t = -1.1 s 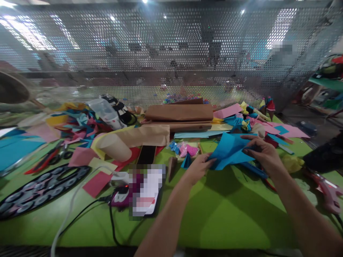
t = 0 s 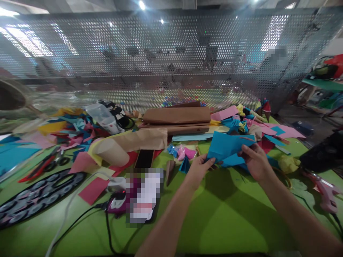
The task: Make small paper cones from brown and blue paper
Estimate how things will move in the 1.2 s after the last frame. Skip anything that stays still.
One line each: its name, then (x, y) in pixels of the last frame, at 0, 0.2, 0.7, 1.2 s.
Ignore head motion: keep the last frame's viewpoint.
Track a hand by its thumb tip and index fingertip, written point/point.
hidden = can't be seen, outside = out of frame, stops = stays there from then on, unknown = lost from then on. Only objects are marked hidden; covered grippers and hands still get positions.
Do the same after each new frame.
left hand: (218, 158)/(220, 160) (220, 159)/(221, 160) (220, 160)/(219, 161) (212, 155)/(208, 144)
right hand: (240, 146)/(242, 143) (226, 157)/(229, 160) (242, 145)/(244, 149) (252, 139)/(252, 146)

